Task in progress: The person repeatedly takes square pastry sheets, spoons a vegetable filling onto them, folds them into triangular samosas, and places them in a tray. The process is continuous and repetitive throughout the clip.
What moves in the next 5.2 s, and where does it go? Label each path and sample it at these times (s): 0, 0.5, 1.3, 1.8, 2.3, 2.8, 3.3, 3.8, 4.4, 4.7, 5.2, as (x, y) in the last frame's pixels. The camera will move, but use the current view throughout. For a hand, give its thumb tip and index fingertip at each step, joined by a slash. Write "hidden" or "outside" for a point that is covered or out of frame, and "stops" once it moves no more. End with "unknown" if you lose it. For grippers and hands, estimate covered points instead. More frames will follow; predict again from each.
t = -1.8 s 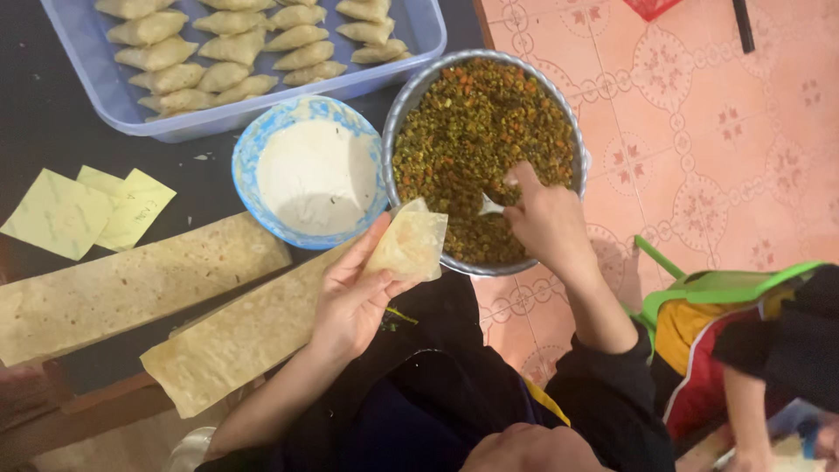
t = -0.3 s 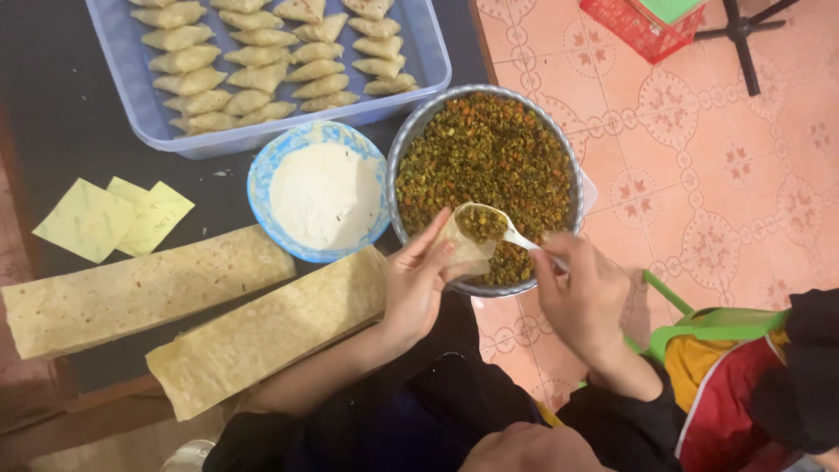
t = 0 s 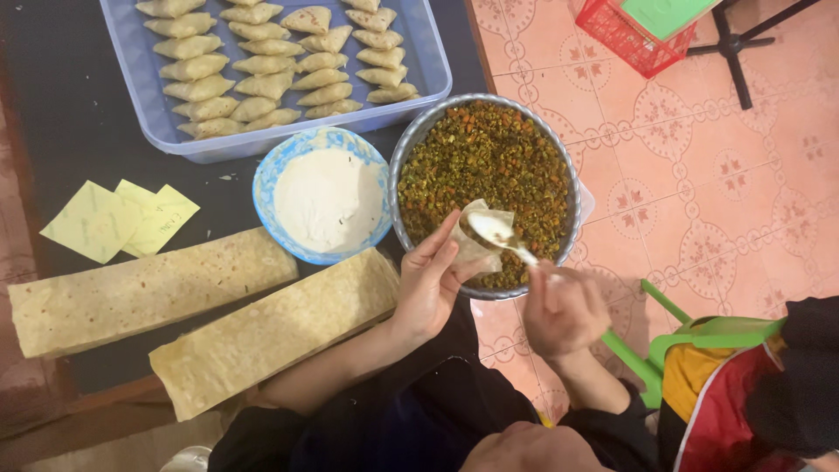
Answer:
white plastic spoon: (516, 249) (486, 246) stops
pastry sheet folded into a samosa: (480, 240) (459, 245) (426, 240) (329, 279) (327, 262) (307, 259) (302, 281) (348, 260) (313, 260) (324, 264) (341, 288)
left hand: (451, 245)/(457, 211) (451, 263)/(451, 232) (396, 262)/(385, 230) (339, 290)/(330, 268) (296, 292)/(279, 261) (291, 287)/(269, 258) (266, 279)/(266, 231) (303, 281)/(301, 246) (262, 255)/(280, 220) (309, 284)/(272, 233) (311, 281)/(342, 273)
right hand: (535, 264)/(548, 270) (505, 296)/(523, 230) (458, 282)/(499, 198) (336, 328)/(396, 288) (384, 260)/(398, 216) (355, 252)/(381, 186) (329, 313)/(281, 308) (344, 271)/(367, 197) (355, 289)/(342, 234) (333, 275)/(345, 204) (374, 286)/(415, 232)

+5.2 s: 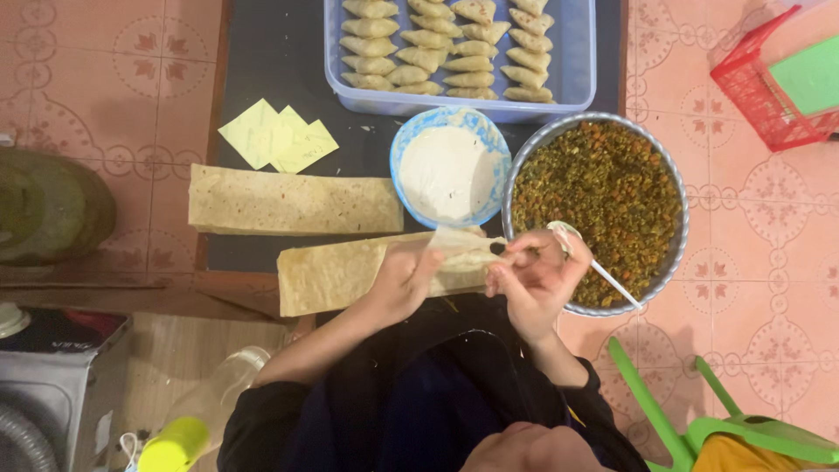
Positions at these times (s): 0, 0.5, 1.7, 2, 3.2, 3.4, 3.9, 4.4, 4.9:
pastry sheet folded into a samosa: (461, 256) (444, 237) (427, 247) (424, 246) (444, 241) (479, 121) outside stops
pastry sheet folded into a samosa: hidden hidden hidden hidden hidden hidden hidden (371, 263) (393, 295)
left hand: (443, 239)/(464, 244) (437, 251)/(430, 224) (418, 265)/(433, 237) (418, 261)/(432, 232) (443, 254)/(433, 196) (315, 230)/(303, 188) (292, 245)/(288, 225) (309, 267)/(287, 269) (386, 311)/(369, 313)
right hand: (498, 262)/(560, 224) (472, 244)/(514, 192) (466, 218)/(448, 191) (475, 197)/(458, 190) (448, 257)/(437, 201) (487, 102)/(499, 44) outside (440, 275)/(443, 237) (417, 300)/(431, 255)

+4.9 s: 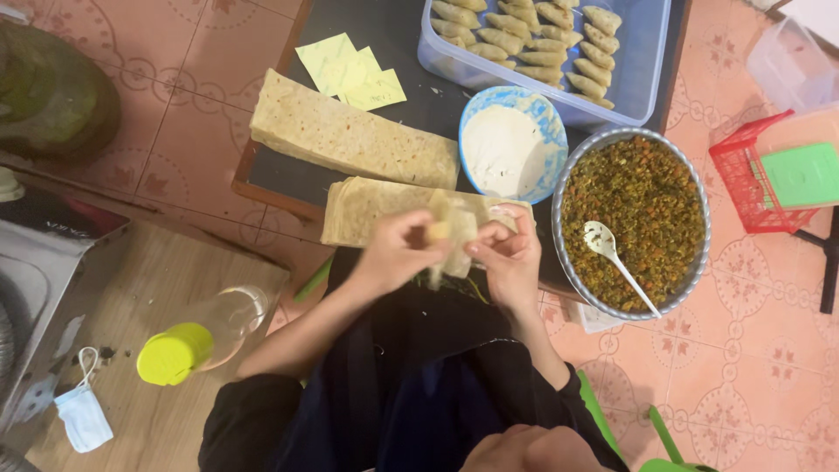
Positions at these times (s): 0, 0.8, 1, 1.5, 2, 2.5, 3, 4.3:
pastry sheet folded into a samosa: (452, 233) (638, 269) (568, 284) (536, 252) (560, 230) (554, 253) (536, 226) (572, 259)
left hand: (445, 245)/(429, 243) (460, 249)/(476, 214) (518, 287)/(539, 204) (518, 239)/(550, 232) (521, 236)/(541, 212) (532, 225)/(537, 167) (516, 199)/(546, 195) (540, 266)/(563, 238)
right hand: (470, 246)/(496, 206) (724, 290)/(799, 251) (651, 263)/(733, 224) (611, 226)/(675, 197) (550, 245)/(574, 183) (550, 261)/(587, 206) (574, 243)/(643, 227) (648, 286)/(656, 267)

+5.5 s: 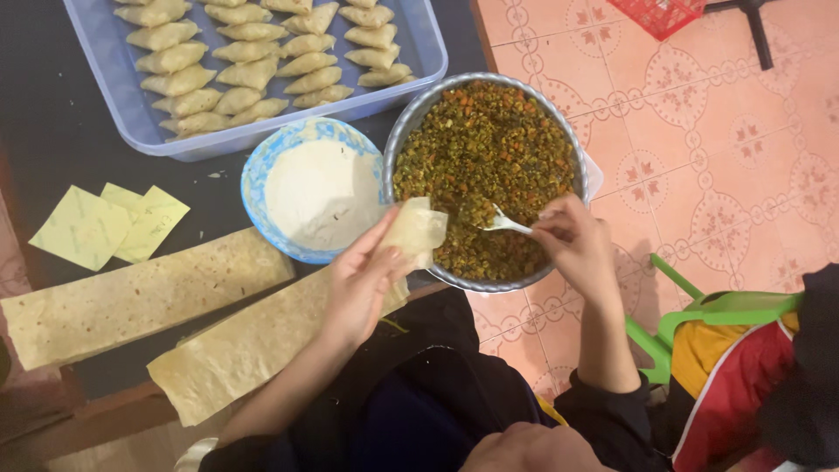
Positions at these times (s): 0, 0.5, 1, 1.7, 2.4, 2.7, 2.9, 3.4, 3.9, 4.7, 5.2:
pastry sheet folded into a samosa: (413, 236) (481, 232) (472, 246) (463, 255) (441, 258) (435, 276) (379, 316) (333, 357) (245, 336) (316, 313) (305, 376)
left hand: (395, 251)/(394, 214) (456, 245)/(461, 207) (457, 265)/(457, 221) (451, 273)/(448, 232) (442, 261)/(437, 223) (418, 262)/(408, 230) (390, 261)/(394, 226) (366, 291)/(339, 228) (294, 284)/(324, 269) (342, 287)/(373, 279) (361, 339)/(396, 341)
right hand: (534, 229)/(545, 213) (546, 271)/(551, 283) (502, 274)/(512, 253) (529, 275)/(538, 247) (537, 292)/(561, 251) (469, 279)/(536, 225) (430, 302)/(392, 302) (389, 305)/(396, 230) (362, 272)/(296, 258) (385, 252)/(381, 200) (404, 312)/(376, 255)

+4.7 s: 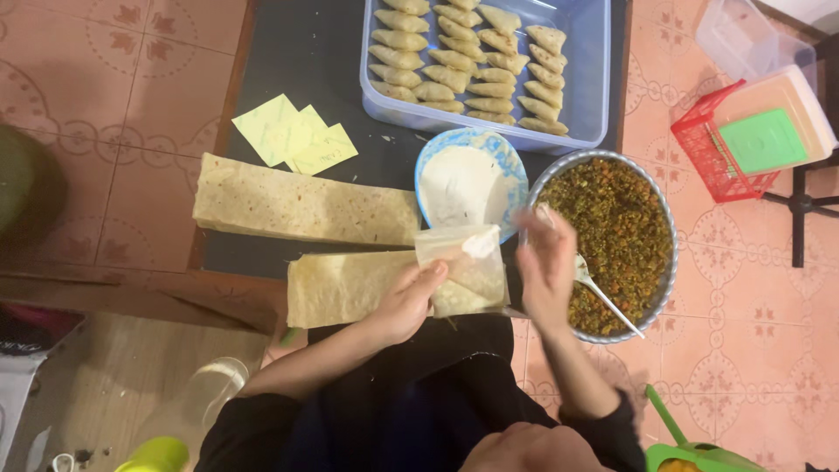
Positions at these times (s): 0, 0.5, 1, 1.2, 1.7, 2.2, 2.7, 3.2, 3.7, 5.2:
pastry sheet folded into a samosa: (461, 269) (489, 298) (463, 284) (472, 263) (476, 273) (486, 260) (472, 264) outside outside outside
left hand: (443, 264)/(465, 270) (480, 308)/(517, 321) (450, 252)/(451, 286) (467, 274)/(472, 232) (485, 296)/(497, 259) (487, 280)/(492, 225) (479, 264)/(472, 215) (398, 228)/(406, 207) (391, 214)/(403, 201) (286, 321)/(264, 299)
right hand: (516, 248)/(541, 204) (512, 304)/(489, 249) (500, 286)/(539, 244) (509, 275)/(546, 241) (546, 246)/(543, 227) (489, 290)/(489, 289) (488, 263)/(486, 203) outside (480, 248)/(472, 235) (465, 304)/(505, 259)

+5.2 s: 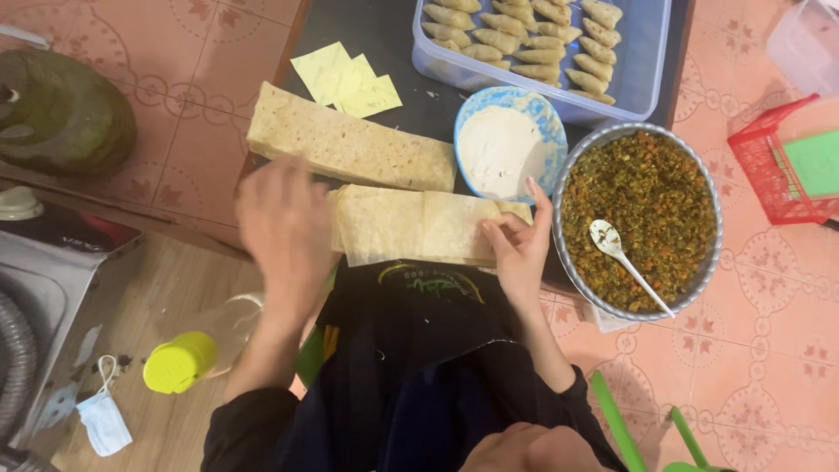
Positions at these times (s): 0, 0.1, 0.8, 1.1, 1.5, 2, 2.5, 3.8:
pastry sheet folded into a cone: (433, 227) (445, 225) (631, 231) (643, 267) (547, 243) (534, 258) (534, 264) (531, 229)
left hand: (320, 193)/(305, 162) (407, 219)/(396, 171) (492, 270)/(505, 216) (524, 277)/(531, 210) (520, 249)/(532, 233) (506, 254)/(517, 240) (507, 245)/(528, 209) (520, 198)/(545, 193)
right hand: (487, 225)/(530, 181) (489, 224)/(530, 180) (755, 237)/(812, 207) (683, 262)/(748, 208) (588, 249)/(642, 179) (588, 225)/(640, 173) (523, 257)/(588, 210) (551, 242)/(607, 226)

